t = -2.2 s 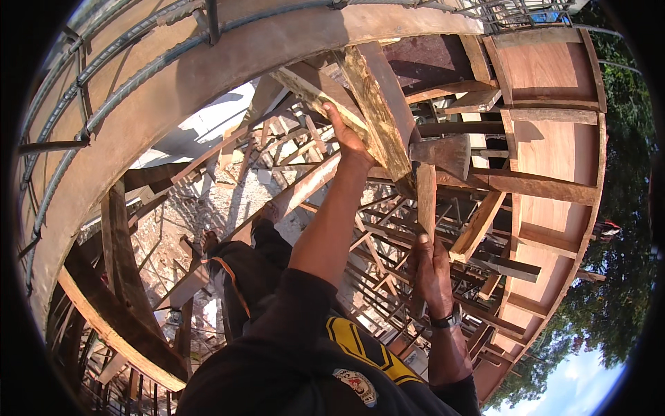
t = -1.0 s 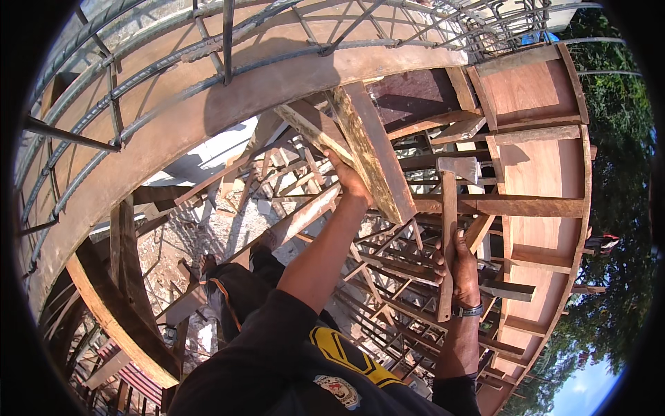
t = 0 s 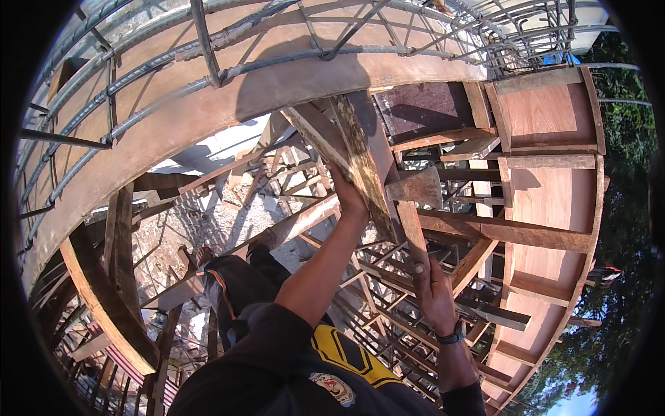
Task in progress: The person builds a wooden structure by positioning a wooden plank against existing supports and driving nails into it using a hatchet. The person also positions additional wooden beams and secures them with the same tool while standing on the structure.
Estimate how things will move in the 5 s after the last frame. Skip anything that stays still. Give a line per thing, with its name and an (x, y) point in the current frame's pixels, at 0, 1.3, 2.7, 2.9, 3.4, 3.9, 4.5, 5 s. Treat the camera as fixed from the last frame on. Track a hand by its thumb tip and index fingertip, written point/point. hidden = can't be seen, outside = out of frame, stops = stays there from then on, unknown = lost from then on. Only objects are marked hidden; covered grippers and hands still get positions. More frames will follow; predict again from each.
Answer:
hatchet with wooden handle: (414, 229) (344, 277) (258, 238) (283, 215) (256, 227) (266, 241) (263, 214) (300, 195)
short wooden brace plank: (319, 135) hidden (344, 193) stops
left hand: (330, 167)/(352, 154) (399, 184)/(382, 169) (463, 160)/(451, 155) (460, 157)/(442, 156) (455, 186)/(443, 183) (457, 169)/(446, 158) (452, 160)/(444, 151) (448, 152)/(440, 146)
right hand: (422, 278)/(428, 272) (327, 305)/(316, 308) (263, 237)/(256, 236) (272, 232)/(256, 243) (257, 231)/(243, 236) (266, 240)/(256, 241) (261, 228)/(252, 229) (282, 215)/(264, 223)

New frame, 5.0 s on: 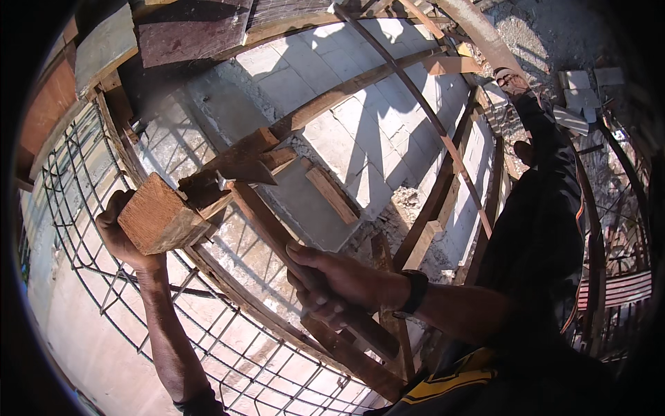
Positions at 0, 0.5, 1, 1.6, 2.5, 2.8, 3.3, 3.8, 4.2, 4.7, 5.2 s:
hatchet with wooden handle: (279, 234) (283, 221) (306, 227) (423, 195) (402, 188) (276, 224) (470, 201) (68, 345) (152, 276) (85, 251) (107, 154)
short wooden brace plank: (272, 162) (272, 162) (272, 162) (272, 162) (272, 162) (272, 162) (272, 162) (249, 194) (253, 175) (250, 178) (248, 182)
left hand: (118, 208)/(127, 216) (121, 212)/(130, 217) (119, 214)/(130, 220) (121, 218)/(131, 213) (137, 213)/(133, 213) (129, 205)/(138, 201) (222, 222)/(240, 192) (247, 197)/(253, 153) (259, 164)/(220, 130) (263, 172)/(229, 126) (256, 165)/(243, 128)
right hand: (329, 221)/(326, 260) (360, 217)/(356, 250) (335, 238)/(341, 271) (424, 194)/(417, 223) (403, 196)/(396, 229) (348, 216)/(348, 244) (496, 270)/(511, 243) outside/(141, 382) (144, 350)/(158, 335) (88, 306)/(96, 303) (131, 184)/(126, 142)

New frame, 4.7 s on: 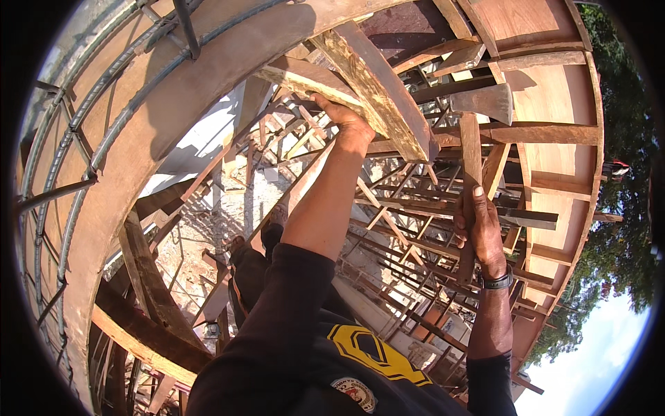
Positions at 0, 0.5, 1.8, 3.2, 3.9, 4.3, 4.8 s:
hatchet with wooden handle: (472, 161) (451, 109) (420, 111) (421, 103) (414, 98) (411, 100) (407, 106)
left hand: (308, 95)/(344, 73) (315, 92)/(338, 84) (300, 270)/(292, 265) (298, 237)/(295, 228) (307, 212)/(299, 207) (301, 223)/(296, 220) (285, 289)/(282, 289)
right hand: (478, 186)/(458, 206) (437, 146)/(439, 139) (423, 143)/(414, 136) (429, 133)/(416, 130) (426, 139)/(412, 130) (425, 140)/(410, 128) (416, 144)/(405, 129)

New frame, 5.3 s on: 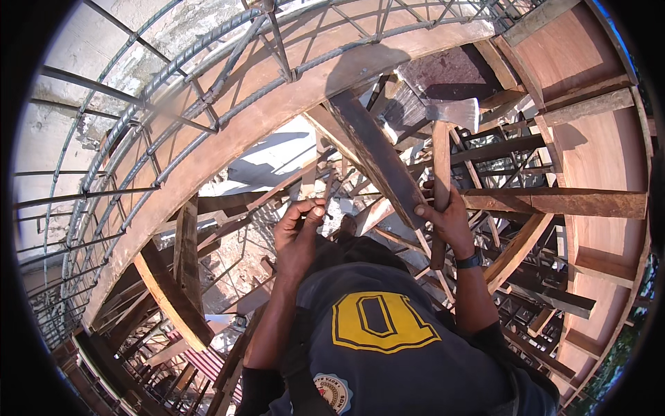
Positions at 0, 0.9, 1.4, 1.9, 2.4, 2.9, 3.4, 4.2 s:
hatchet with wooden handle: (442, 166) (448, 233) (438, 226) (445, 216) (546, 223) (608, 310) (464, 214) hidden
steel nail: (318, 203) (383, 137) (390, 148) (393, 149) stops
left hand: (320, 210)/(322, 203) (385, 156)/(382, 147) (387, 157)/(386, 148) (385, 160)/(388, 150) (384, 163)/(392, 154) (384, 162)/(390, 151) (344, 158)/(375, 158) (349, 153)/(380, 137)
right hand: (417, 207)/(429, 187) (421, 280)/(430, 273) (423, 281)/(429, 272) (437, 279)/(439, 275) (492, 305)/(490, 278) (518, 328)/(522, 292) (450, 282)/(443, 279) (582, 355)/(565, 300)

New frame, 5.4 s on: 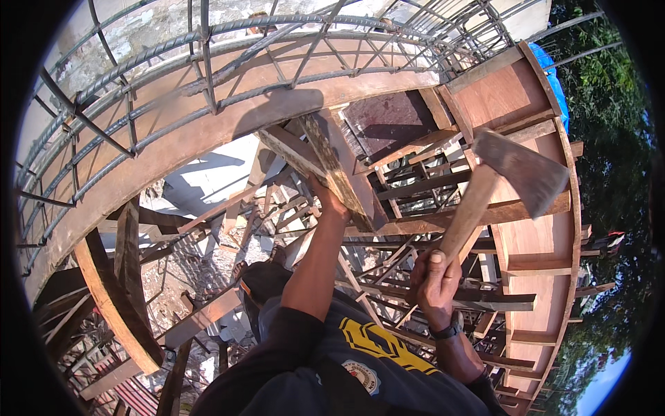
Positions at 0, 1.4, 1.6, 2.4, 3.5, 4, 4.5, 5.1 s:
hatchet with wooden handle: (474, 203) (532, 261) (612, 207) (390, 214) (528, 171) (610, 201) (629, 238) (611, 306)
right hand: (439, 259)/(432, 250) (541, 308)/(518, 282) (582, 260)/(551, 249) (394, 253)/(391, 271) (519, 240)/(485, 257) (589, 256)/(544, 249) (626, 262)/(591, 240) (607, 325)/(596, 281)

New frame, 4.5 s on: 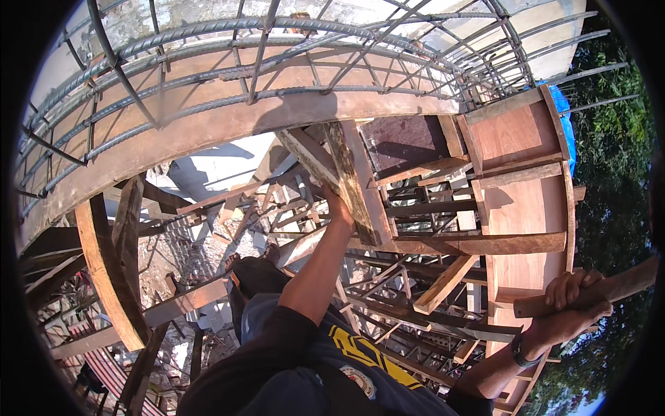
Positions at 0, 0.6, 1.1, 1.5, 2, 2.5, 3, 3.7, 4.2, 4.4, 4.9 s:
hatchet with wooden handle: (618, 286) (593, 345) (561, 349) (621, 340) (592, 353) (585, 357) (580, 360) (433, 226) (427, 211) hidden hidden
short wooden brace plank: (309, 156) (313, 155) (312, 156) (314, 156) (314, 156) (312, 157) (314, 158) (323, 159) (316, 160) (318, 159) (323, 163)
left hand: (321, 178)/(347, 168) (329, 177)/(355, 170) (325, 179)/(352, 171) (329, 177)/(354, 172) (334, 176)/(356, 171) (330, 174)/(351, 170) (329, 178)/(350, 170) (335, 180)/(356, 172) (325, 182)/(354, 173) (328, 179)/(354, 168) (329, 187)/(361, 178)
right hand: (613, 307)/(584, 283) (588, 361)/(583, 320) (576, 364)/(575, 326) unknown

